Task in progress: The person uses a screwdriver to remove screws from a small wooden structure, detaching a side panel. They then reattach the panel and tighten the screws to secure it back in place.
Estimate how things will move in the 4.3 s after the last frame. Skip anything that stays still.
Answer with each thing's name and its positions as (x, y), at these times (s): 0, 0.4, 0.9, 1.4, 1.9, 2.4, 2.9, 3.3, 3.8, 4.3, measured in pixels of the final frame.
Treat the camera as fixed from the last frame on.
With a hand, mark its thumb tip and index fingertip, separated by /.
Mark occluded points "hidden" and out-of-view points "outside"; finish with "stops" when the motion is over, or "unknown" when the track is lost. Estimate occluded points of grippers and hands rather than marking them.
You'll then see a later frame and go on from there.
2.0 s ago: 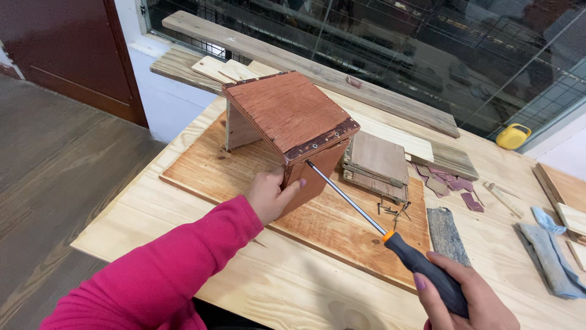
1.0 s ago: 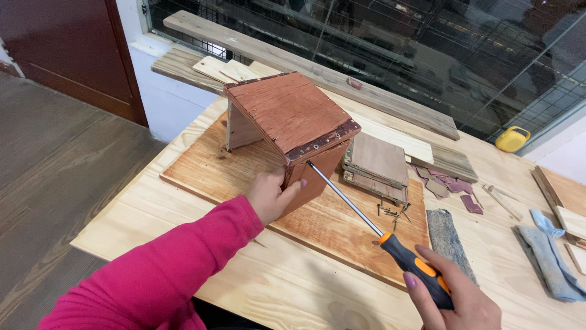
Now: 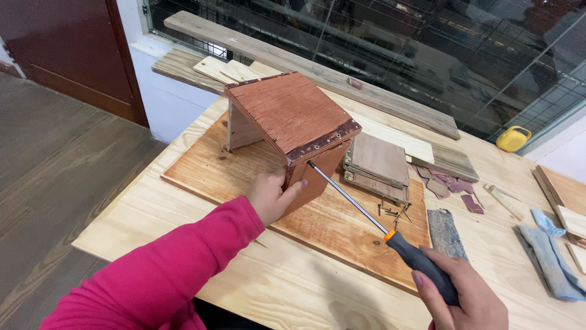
right hand: (417, 277)/(421, 252) (413, 270)/(411, 268) (418, 278)/(410, 258) (414, 278)/(431, 244) (412, 277)/(420, 262) (410, 276)/(401, 260) (405, 276)/(421, 249) (414, 282)/(421, 256) (413, 275)/(408, 266) (425, 265)/(434, 253)

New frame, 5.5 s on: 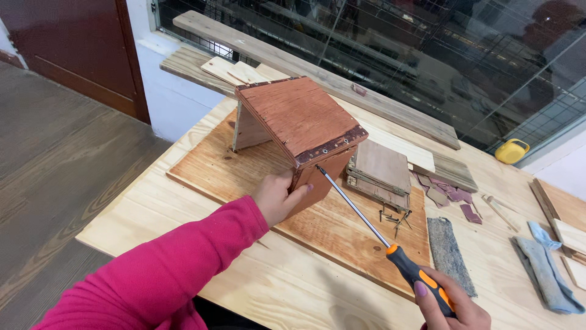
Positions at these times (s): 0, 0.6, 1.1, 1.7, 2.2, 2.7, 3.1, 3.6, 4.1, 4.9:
right hand: (419, 284)/(417, 272) (422, 282)/(421, 273) (400, 293)/(406, 276) (422, 289)/(416, 269) (415, 287)/(426, 272) (419, 279)/(446, 265) (423, 279)/(421, 268) (409, 284)/(424, 262) (422, 284)/(431, 276) (418, 289)/(439, 260)

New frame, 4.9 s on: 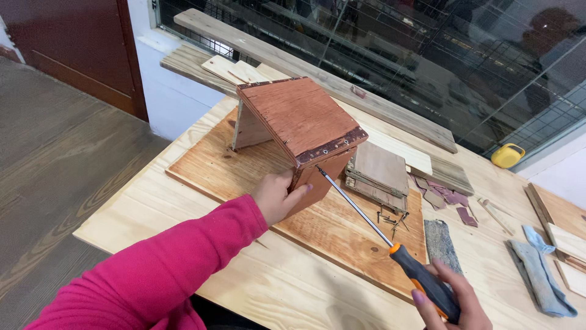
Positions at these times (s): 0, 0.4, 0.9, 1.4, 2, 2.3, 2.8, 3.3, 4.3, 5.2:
black and orange screwdriver: (397, 252) (397, 256) (398, 253) (398, 253) (401, 254) (406, 248) (394, 262) (392, 220) (361, 235) (391, 216)
small reddish wooden structure: (299, 143) (298, 143) (298, 143) (299, 143) (299, 143) (299, 143) (298, 142) (285, 131) stops
left hand: (309, 186)/(301, 180) (308, 186)/(297, 181) (309, 185)/(298, 181) (310, 185)/(302, 179) (308, 186)/(297, 181) (309, 185)/(299, 180) (308, 184)/(299, 178) (297, 170)/(286, 174) (290, 173)/(280, 168) (288, 174)/(282, 165)
right hand: (415, 289)/(436, 261) (410, 286)/(421, 274) (412, 289)/(424, 265) (425, 291)/(429, 269) (426, 294)/(437, 271) (443, 294)/(474, 276) (423, 300)/(433, 317) (417, 245)/(417, 236) (395, 235)/(389, 225) (415, 248)/(434, 234)

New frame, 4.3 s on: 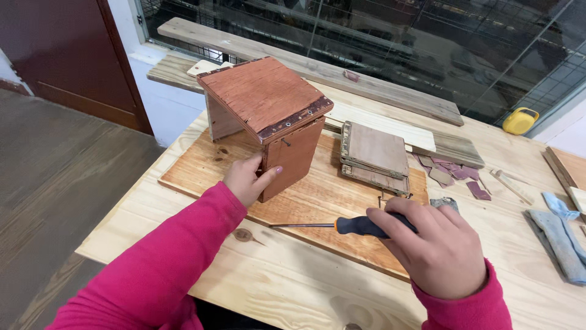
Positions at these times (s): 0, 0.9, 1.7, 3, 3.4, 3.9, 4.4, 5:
black and orange screwdriver: (346, 225) (380, 201) (378, 203) (381, 205) (378, 203) stops
right hand: (382, 221)/(374, 212) (407, 232)/(427, 216) (408, 233)/(429, 220) (413, 236)/(431, 222) (409, 233)/(429, 221) (398, 233)/(420, 218) (403, 228)/(412, 215) (400, 239)/(415, 215)

